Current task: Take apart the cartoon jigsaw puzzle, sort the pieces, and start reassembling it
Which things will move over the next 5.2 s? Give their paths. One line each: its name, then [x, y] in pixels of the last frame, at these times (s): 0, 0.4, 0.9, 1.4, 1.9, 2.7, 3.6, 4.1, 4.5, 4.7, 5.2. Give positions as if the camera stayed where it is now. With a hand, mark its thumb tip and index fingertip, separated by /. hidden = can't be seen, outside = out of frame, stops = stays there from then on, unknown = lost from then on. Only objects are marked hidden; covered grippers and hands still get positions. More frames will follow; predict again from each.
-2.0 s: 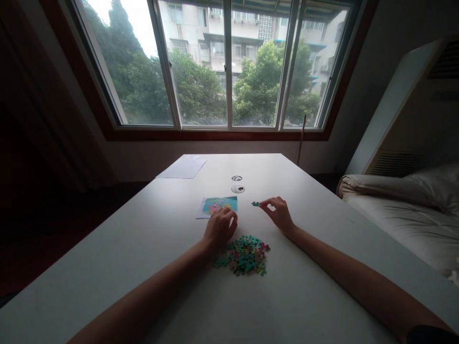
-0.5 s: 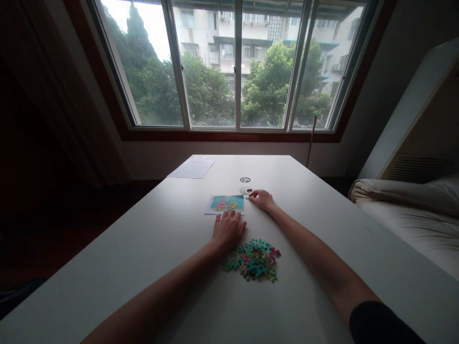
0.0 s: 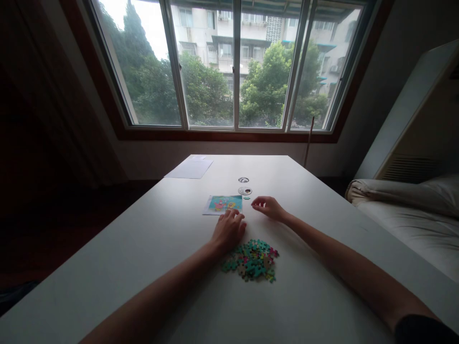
pink jigsaw piece: [274, 252] [275, 252] [258, 229] [253, 220] [253, 220] [256, 213] [247, 217] stops
teal jigsaw piece: hidden hidden hidden hidden hidden hidden hidden hidden [264, 242] [259, 234] [253, 222]
left hand: [244, 223]/[245, 219] [246, 226]/[249, 225] [252, 231]/[256, 232] [250, 220]/[248, 225] [251, 221]/[250, 225] [243, 221]/[243, 225] [241, 226]/[248, 220] [241, 227]/[248, 223] [249, 229]/[254, 230] [250, 228]/[253, 230] [251, 223]/[249, 227]
right hand: [254, 207]/[253, 206] [278, 259]/[275, 251] [262, 232]/[261, 230] [259, 219]/[259, 219] [260, 222]/[258, 221] [262, 215]/[262, 215] [256, 221]/[251, 219] [260, 228]/[256, 228] [267, 246]/[263, 241] [261, 235]/[262, 232] [255, 225]/[256, 226]

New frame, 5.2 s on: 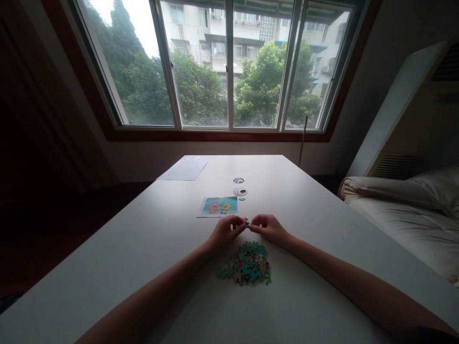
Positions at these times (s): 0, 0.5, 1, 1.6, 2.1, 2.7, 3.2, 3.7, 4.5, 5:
teal jigsaw piece: [247, 225] [245, 224] [261, 203] [261, 203] [249, 199] stops
left hand: [246, 225]/[244, 229] [244, 223]/[244, 227] [244, 222]/[244, 226] [244, 223]/[243, 228] [244, 223]/[242, 228] [244, 223]/[241, 229] [244, 223]/[243, 228] [243, 224]/[242, 229] [251, 242]/[255, 243] [253, 246]/[257, 247]
right hand: [250, 227]/[251, 228] [249, 230]/[249, 218] [263, 211]/[263, 203] [262, 209]/[263, 203] [249, 199]/[251, 197] [248, 199]/[248, 197] [252, 209]/[252, 209] [266, 244]/[262, 243] [269, 257]/[264, 253] [271, 251]/[266, 249]

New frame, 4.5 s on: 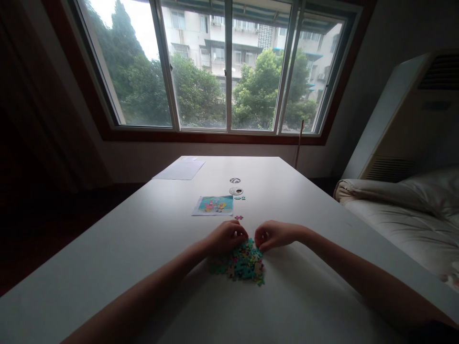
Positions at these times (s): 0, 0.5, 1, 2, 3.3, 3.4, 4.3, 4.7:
teal jigsaw piece: hidden [259, 244] [258, 238] [244, 224] [255, 204] [252, 201] [247, 197] [247, 198]
left hand: [245, 238]/[249, 239] [247, 241]/[251, 243] [247, 236]/[250, 239] [242, 224]/[243, 227] [239, 225]/[239, 228] stops
right hand: [262, 252]/[258, 249] [264, 246]/[260, 245] [262, 243]/[258, 238] [249, 227]/[248, 224] [260, 206]/[259, 206] [256, 202]/[256, 203] [248, 198]/[248, 198] [246, 200]/[246, 201]

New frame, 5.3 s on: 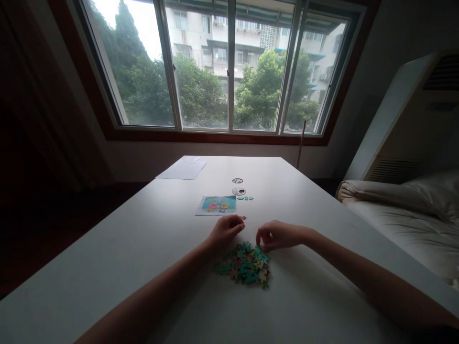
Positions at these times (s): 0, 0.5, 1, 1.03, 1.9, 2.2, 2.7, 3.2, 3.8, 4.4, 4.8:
teal jigsaw piece: hidden [259, 250] [255, 233] [254, 232] [251, 226] [260, 213] [247, 222] [243, 224] stops
left hand: [245, 226]/[243, 230] [246, 229]/[246, 231] [250, 234]/[250, 238] [250, 234]/[250, 238] [249, 228]/[249, 232] [245, 225]/[244, 230] [233, 234]/[231, 239] [233, 235]/[230, 240] [235, 236]/[235, 241] [251, 263]/[259, 250] [252, 266]/[260, 253]
right hand: [265, 254]/[259, 247] [265, 255]/[261, 248] [258, 235]/[257, 231] [257, 234]/[257, 230] [258, 227]/[257, 227] [266, 216]/[265, 216] [253, 221]/[253, 222] [246, 224]/[245, 223] [273, 269]/[268, 258] [275, 265]/[270, 257] [277, 262]/[276, 257]

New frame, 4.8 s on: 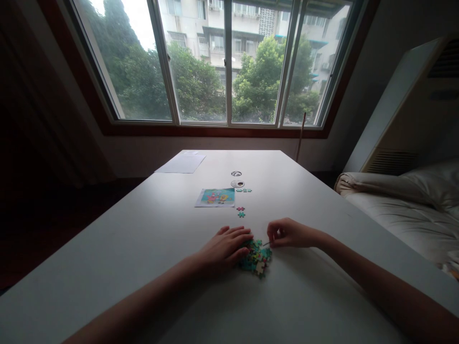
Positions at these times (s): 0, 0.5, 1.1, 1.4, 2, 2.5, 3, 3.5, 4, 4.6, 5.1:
teal jigsaw piece: [266, 245] [255, 233] [248, 229] [249, 231] [262, 215] [262, 217] [254, 217] [250, 214] stops
left hand: [248, 251]/[256, 239] [248, 240]/[252, 235] [243, 230]/[243, 235] [245, 231]/[244, 237] [240, 227]/[239, 233] [238, 226]/[238, 233] stops
right hand: [272, 247]/[272, 243] [259, 234]/[260, 230] [258, 231]/[257, 229] [257, 234]/[256, 231] [270, 219]/[269, 219] [269, 218]/[268, 219] [257, 218]/[255, 218] [251, 211]/[249, 212] [244, 213]/[241, 213] [250, 212]/[248, 212] [261, 248]/[255, 244]

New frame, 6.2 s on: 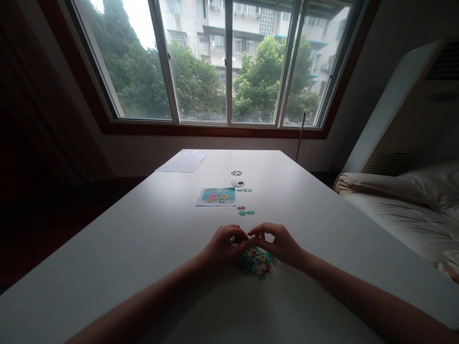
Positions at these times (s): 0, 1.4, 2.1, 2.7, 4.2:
teal jigsaw piece: [250, 238] [269, 209] [247, 196] [237, 194] [235, 195]
left hand: [250, 241]/[248, 245] [236, 223]/[235, 229] stops
right hand: [254, 241]/[250, 236] [273, 217]/[272, 209] [248, 199]/[249, 196] [239, 195]/[240, 195] [269, 243]/[270, 241]

